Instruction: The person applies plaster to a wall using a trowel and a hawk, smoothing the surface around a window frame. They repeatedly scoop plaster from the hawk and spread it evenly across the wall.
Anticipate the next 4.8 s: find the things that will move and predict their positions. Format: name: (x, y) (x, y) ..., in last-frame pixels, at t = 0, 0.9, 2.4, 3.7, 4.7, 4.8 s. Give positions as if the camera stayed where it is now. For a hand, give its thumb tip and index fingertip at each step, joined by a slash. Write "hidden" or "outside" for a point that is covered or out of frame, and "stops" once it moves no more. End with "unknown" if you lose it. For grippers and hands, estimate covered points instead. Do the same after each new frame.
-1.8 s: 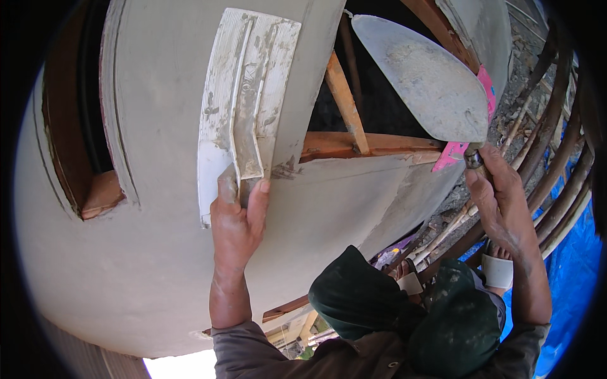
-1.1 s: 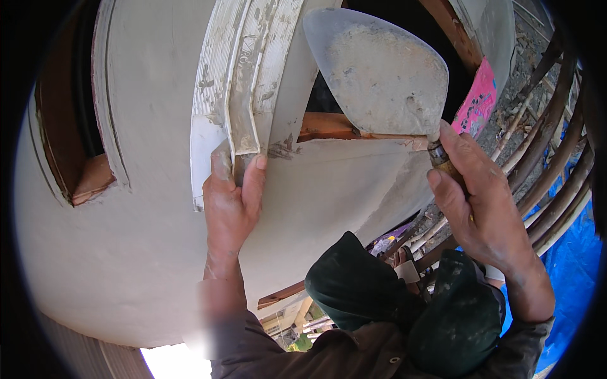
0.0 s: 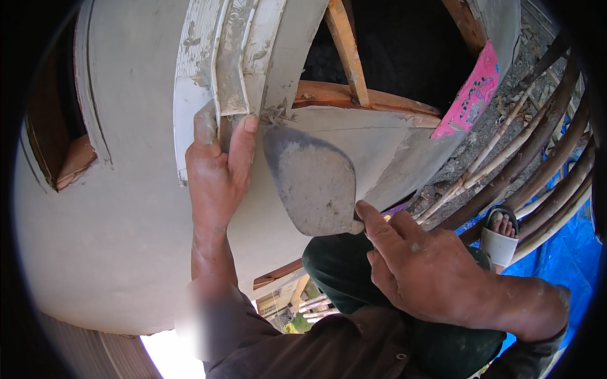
white rectangular plastering float: (228, 62) (229, 58) (495, 131) (545, 176) stops
metal trowel with wooden handle: (319, 189) (383, 49) (574, 214) (512, 144) hidden outside
left hand: (250, 119)/(227, 101) (251, 121)/(231, 105) (494, 184)/(482, 157) (434, 100)/(458, 101) (370, 242)/(380, 225) (369, 231)/(373, 212)
right hand: (385, 261)/(376, 203) (438, 151)/(435, 98) (554, 258)/(562, 244) (507, 225)/(513, 211) outside outside

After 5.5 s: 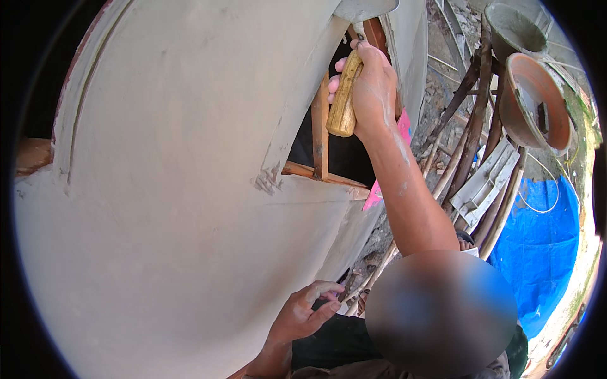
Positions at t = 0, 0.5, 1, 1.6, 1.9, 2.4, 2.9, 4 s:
metal trowel with wooden handle: (361, 14) (352, 30) (338, 57) (345, 44) (340, 52) (328, 82) (331, 71) (318, 102)
left hand: (337, 303)/(339, 289) (335, 308)/(334, 292) (332, 312)/(330, 295) (330, 316)/(328, 300) (324, 313)/(322, 298) (321, 312)/(320, 297) (320, 317)/(318, 301) (314, 318)/(314, 302)
right hand: (363, 48)/(350, 46) (346, 69)/(334, 67) (336, 106)/(322, 102) (342, 87)/(329, 83) (334, 95)/(322, 92) (325, 134)/(311, 130) (326, 121)/(314, 117) (319, 153)/(304, 150)

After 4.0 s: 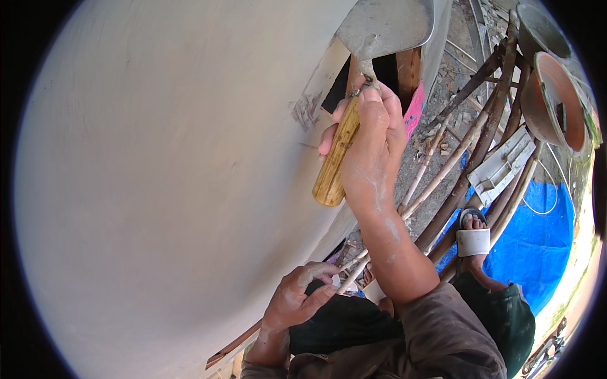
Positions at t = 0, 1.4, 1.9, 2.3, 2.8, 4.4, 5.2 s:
metal trowel with wooden handle: (379, 34) (359, 82) (378, 104) (357, 88) (349, 94) (396, 133) (381, 203)
left hand: (332, 288)/(332, 269) (330, 291)/(330, 276) (323, 282)/(325, 270) (303, 274)/(281, 229) (305, 242)/(289, 217) (332, 265)/(314, 231) (358, 198)/(335, 155)
right hand: (377, 87)/(352, 85) (349, 144)/(328, 131) (352, 172)/(339, 155) (341, 151)/(325, 138) (323, 151)/(310, 151) (355, 186)/(355, 175) (434, 229)/(430, 205)

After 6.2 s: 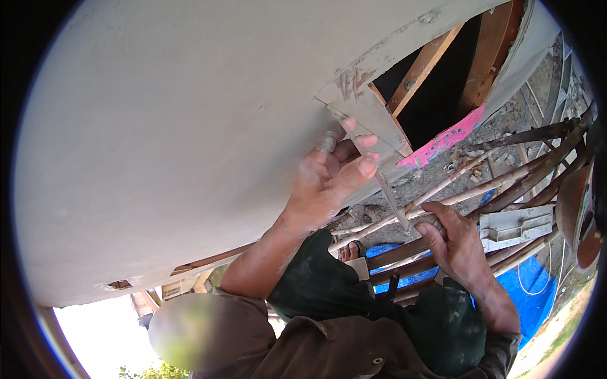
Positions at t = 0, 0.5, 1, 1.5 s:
metal trowel with wooden handle: (383, 182) (401, 210) (389, 195) (384, 186)
left hand: (370, 157)/(352, 122) (372, 163)/(375, 178) (367, 195)/(364, 144) (358, 163)/(354, 117)
right hand: (420, 230)/(427, 207) (441, 246)/(448, 227) (426, 241)/(433, 217) (422, 231)/(428, 203)

